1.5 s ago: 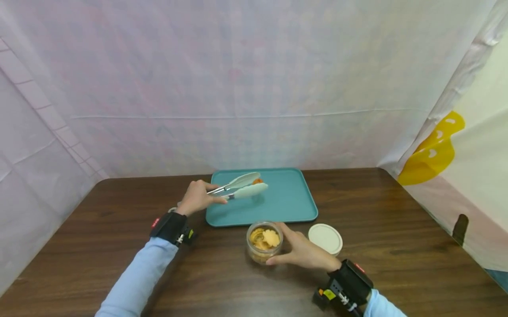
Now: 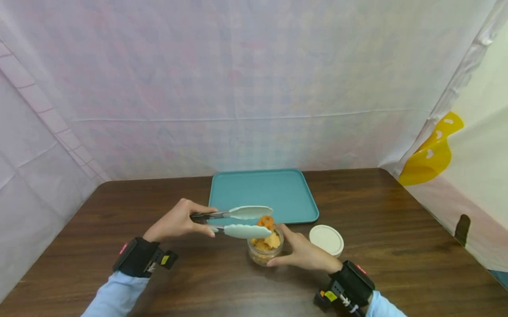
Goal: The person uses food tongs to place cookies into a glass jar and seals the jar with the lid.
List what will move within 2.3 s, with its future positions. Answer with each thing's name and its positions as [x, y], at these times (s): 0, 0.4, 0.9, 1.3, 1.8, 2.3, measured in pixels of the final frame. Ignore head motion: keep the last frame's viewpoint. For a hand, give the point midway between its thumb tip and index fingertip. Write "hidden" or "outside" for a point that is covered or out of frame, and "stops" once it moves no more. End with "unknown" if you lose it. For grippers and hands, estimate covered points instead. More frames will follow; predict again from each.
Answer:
metal tongs with pale green tips: [216, 221] [210, 229] [208, 230] [203, 230] [178, 227] [143, 233]
orange pretzel-shaped cookie: [265, 223] [261, 235] stops
left hand: [215, 223] [211, 230] [209, 232] [206, 230] [184, 227] [150, 229]

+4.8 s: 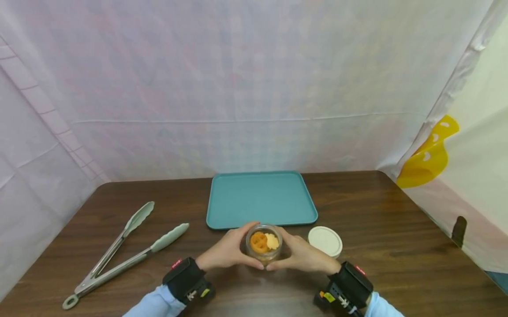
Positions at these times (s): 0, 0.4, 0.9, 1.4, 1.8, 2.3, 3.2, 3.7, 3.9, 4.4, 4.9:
white round jar lid: [325, 241] [325, 241] [318, 239] [306, 233] [276, 234] [263, 237] [259, 235] [260, 236] [263, 238] stops
right hand: [263, 244] [280, 238] [310, 240] [296, 229] [270, 232] [253, 241] [253, 234] [254, 236] [258, 238] stops

